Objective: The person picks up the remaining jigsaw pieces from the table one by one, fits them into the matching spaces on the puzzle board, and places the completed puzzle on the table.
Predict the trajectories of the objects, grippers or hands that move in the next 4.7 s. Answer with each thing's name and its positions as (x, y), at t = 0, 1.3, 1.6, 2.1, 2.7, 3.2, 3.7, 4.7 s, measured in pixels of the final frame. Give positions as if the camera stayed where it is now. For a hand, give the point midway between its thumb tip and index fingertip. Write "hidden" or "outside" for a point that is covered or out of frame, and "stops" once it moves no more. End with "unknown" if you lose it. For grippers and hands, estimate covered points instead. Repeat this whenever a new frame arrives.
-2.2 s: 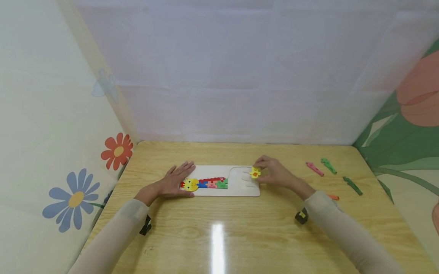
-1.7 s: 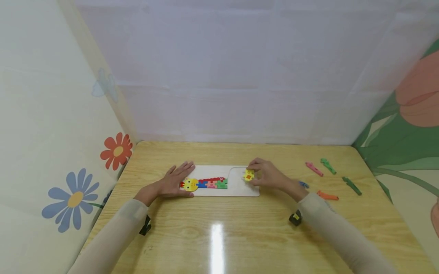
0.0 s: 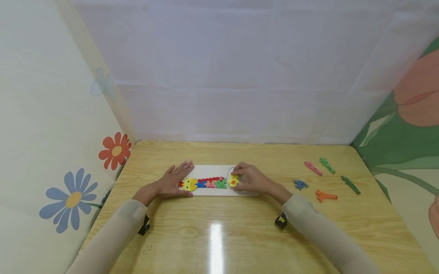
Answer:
right hand: (225, 182) (222, 184) (221, 184) (221, 184) (221, 184) (221, 183) (225, 182) (239, 180)

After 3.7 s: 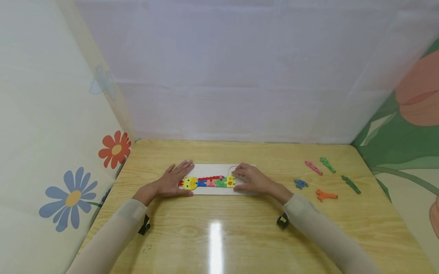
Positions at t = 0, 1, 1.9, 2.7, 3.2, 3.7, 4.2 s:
right hand: (225, 181) (240, 179) (250, 174) (263, 172) (271, 173) (277, 176) (283, 178)

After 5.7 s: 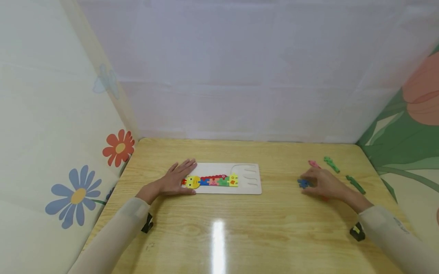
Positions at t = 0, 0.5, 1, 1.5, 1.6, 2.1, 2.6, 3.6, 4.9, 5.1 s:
blue jigsaw piece: (303, 183) (303, 183) (303, 183) (301, 182) (301, 182) (298, 179) (293, 175) (283, 168) (268, 165) (266, 165)
right hand: (294, 185) (294, 185) (293, 185) (293, 185) (292, 184) (290, 181) (286, 176) (276, 170) (261, 166) (259, 165)

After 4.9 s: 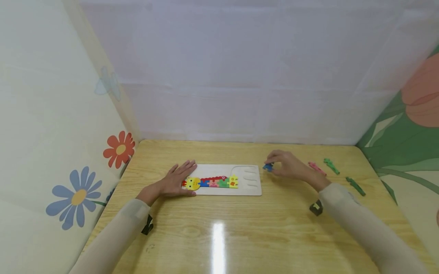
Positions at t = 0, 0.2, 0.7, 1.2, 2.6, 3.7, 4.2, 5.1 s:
blue jigsaw piece: (268, 167) (266, 166) (262, 166) (258, 166) (245, 167) (237, 170) stops
right hand: (261, 167) (258, 167) (254, 167) (250, 167) (238, 168) (229, 170) (228, 171) (227, 173)

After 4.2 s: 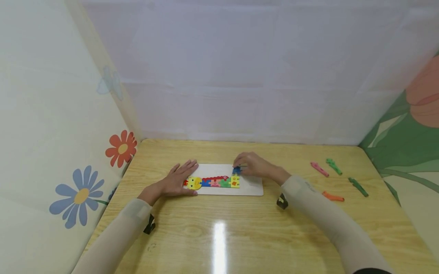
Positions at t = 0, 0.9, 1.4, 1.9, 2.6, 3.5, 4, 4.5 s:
right hand: (229, 171) (228, 172) (229, 173) (230, 172) (230, 171) (238, 170) (245, 168) (253, 167)

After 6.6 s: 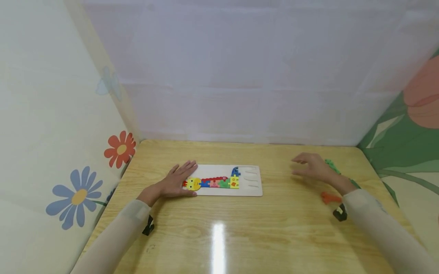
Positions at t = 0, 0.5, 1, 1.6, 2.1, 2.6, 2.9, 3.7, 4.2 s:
right hand: (285, 167) (293, 167) (301, 167) (304, 168) (307, 169) stops

